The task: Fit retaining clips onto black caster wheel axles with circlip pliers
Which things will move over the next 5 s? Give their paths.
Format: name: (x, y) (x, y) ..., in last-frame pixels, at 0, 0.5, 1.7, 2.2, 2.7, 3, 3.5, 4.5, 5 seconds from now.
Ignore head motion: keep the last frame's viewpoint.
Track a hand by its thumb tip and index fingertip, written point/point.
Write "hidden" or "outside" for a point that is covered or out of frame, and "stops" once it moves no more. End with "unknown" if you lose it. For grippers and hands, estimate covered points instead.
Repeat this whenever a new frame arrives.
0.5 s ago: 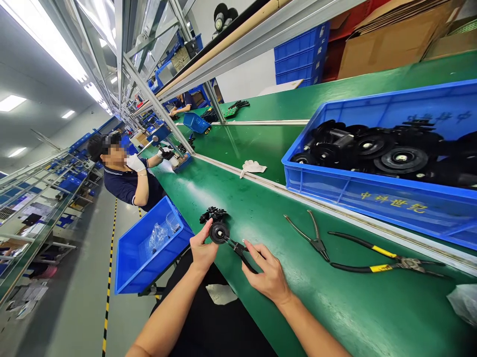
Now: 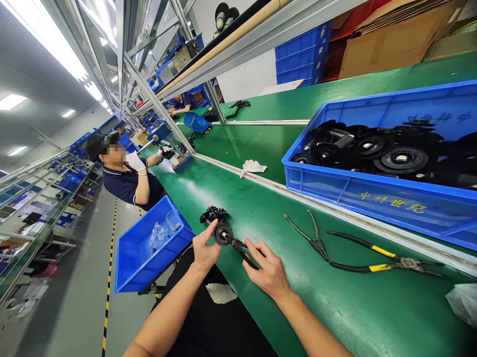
black-handled circlip pliers: (242, 250) (245, 247) (285, 224) (284, 222) (283, 223) (270, 226) (258, 235) (244, 244) (242, 245)
small metal retaining clip: hidden hidden hidden hidden hidden hidden (246, 245) (225, 233) (226, 235)
left hand: (220, 236)/(217, 221) (226, 234)/(221, 214) (240, 240)/(244, 230) (227, 255)/(223, 245) (209, 251)/(200, 240) (225, 248)/(221, 241) (250, 244)/(245, 235) (224, 228)/(219, 221) (224, 228)/(220, 222)
right hand: (251, 256)/(243, 237) (246, 255)/(246, 236) (280, 237)/(276, 221) (281, 237)/(277, 222) (279, 238)/(275, 223) (263, 242)/(262, 224) (251, 247)/(252, 230) (248, 254)/(248, 236) (250, 251)/(245, 236)

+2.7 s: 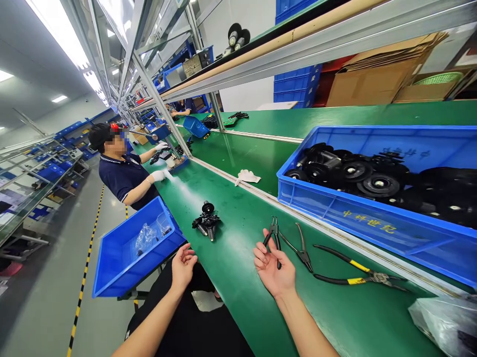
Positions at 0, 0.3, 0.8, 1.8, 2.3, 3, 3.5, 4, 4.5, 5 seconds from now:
black-handled circlip pliers: (274, 233) (262, 234) (250, 242) (235, 251) (233, 251) (247, 243) (247, 241) (238, 250) (232, 255) (231, 255)
black caster wheel assembly: hidden hidden hidden hidden hidden (205, 227) (200, 220) (214, 236) (213, 243) (211, 242)
small metal retaining clip: hidden hidden (237, 252) (219, 239) (219, 240) (238, 227) (237, 226) (225, 236) (218, 245) hidden
left hand: (199, 255)/(191, 244) (216, 254)/(212, 246) (241, 251)/(236, 242) (218, 233)/(213, 227) (218, 234)/(214, 227) (213, 234)/(205, 224) (209, 223)/(193, 214) (217, 242)/(213, 222) (207, 247)/(218, 222) (206, 247)/(217, 223)
right hand: (269, 246)/(266, 232) (254, 249)/(254, 232) (242, 254)/(244, 237) (238, 261)/(240, 243) (240, 258)/(238, 242) (247, 253)/(253, 234) (247, 253)/(252, 233) (244, 259)/(242, 240) (242, 261)/(235, 244) (242, 262)/(233, 244)

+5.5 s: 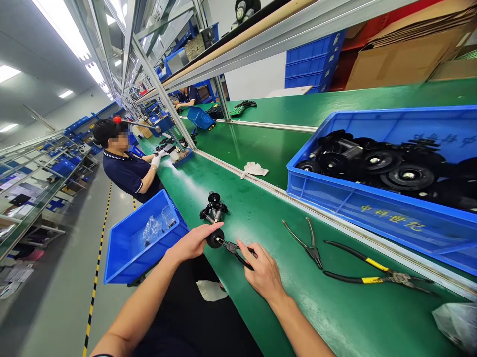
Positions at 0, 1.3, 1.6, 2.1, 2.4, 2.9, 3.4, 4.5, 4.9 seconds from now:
black-handled circlip pliers: (236, 251) (236, 250) (240, 249) (238, 251) (265, 235) (283, 222) (279, 227) (287, 227) (283, 229)
black caster wheel assembly: (215, 238) (218, 234) (220, 233) (222, 235) (235, 215) hidden hidden hidden hidden
left hand: (203, 239)/(222, 224) (212, 236)/(218, 217) (215, 236)/(218, 215) (214, 236)/(222, 218) (245, 227)/(232, 200) outside outside (238, 243)/(239, 237) (231, 242)/(236, 234)
right hand: (255, 260)/(236, 240) (245, 259)/(239, 238) (248, 258)/(245, 238) (244, 263)/(239, 239) (257, 250)/(257, 230) (275, 237)/(271, 233) (272, 243)/(270, 224) (282, 243)/(277, 227) (277, 245)/(273, 227)

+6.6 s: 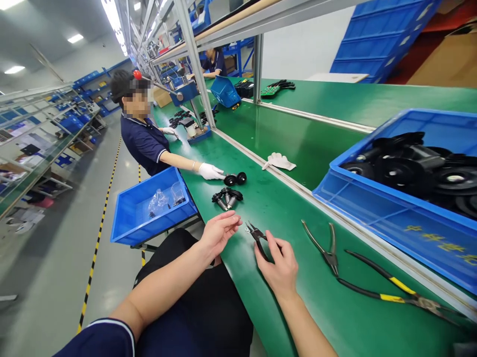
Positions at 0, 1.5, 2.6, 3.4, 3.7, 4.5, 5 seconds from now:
black-handled circlip pliers: (258, 237) (250, 241) (269, 231) (256, 238) (255, 238) (250, 237) (245, 241)
black caster wheel assembly: hidden (223, 197) (228, 195) (234, 219) (230, 216) (224, 219) (227, 224)
left hand: (239, 218)/(235, 212) (242, 226)/(237, 208) (239, 206)/(234, 190) (234, 223)/(228, 205) (226, 220)/(222, 208) (226, 225)/(222, 199) (225, 228)/(226, 203)
right hand: (259, 245)/(266, 231) (254, 248)/(257, 234) (266, 241)/(277, 225) (258, 247)/(263, 231) (257, 246)/(262, 230) (256, 248)/(257, 230) (255, 249)/(252, 231)

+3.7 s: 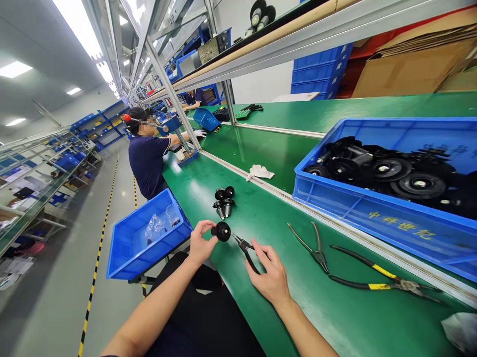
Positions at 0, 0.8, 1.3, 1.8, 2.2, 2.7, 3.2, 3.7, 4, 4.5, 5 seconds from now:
black-handled circlip pliers: (247, 249) (242, 249) (238, 253) (237, 253) (237, 253) (237, 252) (236, 253) (235, 254) (234, 253) (234, 253) (235, 257)
black caster wheel assembly: (222, 231) (217, 235) (220, 239) stops
left hand: (219, 235)/(213, 224) (219, 240)/(213, 215) (218, 243)/(216, 218) (214, 241)/(219, 224) (212, 241)/(221, 231) (214, 241)/(218, 230) (223, 250)/(216, 233) (215, 244)/(218, 229) stops
right hand: (251, 257)/(251, 240) (250, 260)/(247, 241) (249, 260)/(242, 242) (251, 262)/(241, 243) (255, 265)/(239, 244) (258, 267)/(239, 243) (261, 269)/(238, 245) (261, 266)/(239, 244) (260, 267)/(238, 244) (258, 269)/(239, 244) (251, 267)/(237, 246)

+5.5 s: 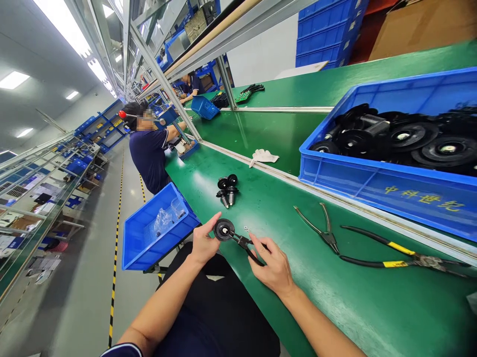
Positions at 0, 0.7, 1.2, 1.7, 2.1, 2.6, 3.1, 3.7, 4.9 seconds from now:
black-handled circlip pliers: (245, 245) (245, 246) (245, 243) (293, 220) (289, 230) (288, 217) (288, 216) (284, 219) (274, 224)
black caster wheel assembly: (224, 230) (227, 231) (227, 231) (282, 223) hidden hidden hidden hidden hidden
left hand: (222, 232)/(222, 213) (221, 234)/(224, 216) (219, 232)/(224, 212) (295, 232)/(279, 204) outside/(425, 131) (244, 222)/(240, 211) (245, 231)/(251, 219) (240, 223)/(244, 212) (243, 220)/(241, 210)
right hand: (257, 251)/(250, 233) (256, 250)/(248, 233) (251, 254)/(247, 232) (280, 231)/(277, 223) (277, 234)/(280, 230) (280, 230)/(281, 214) (281, 231)/(281, 214) (272, 234)/(276, 215) (265, 238)/(267, 217)

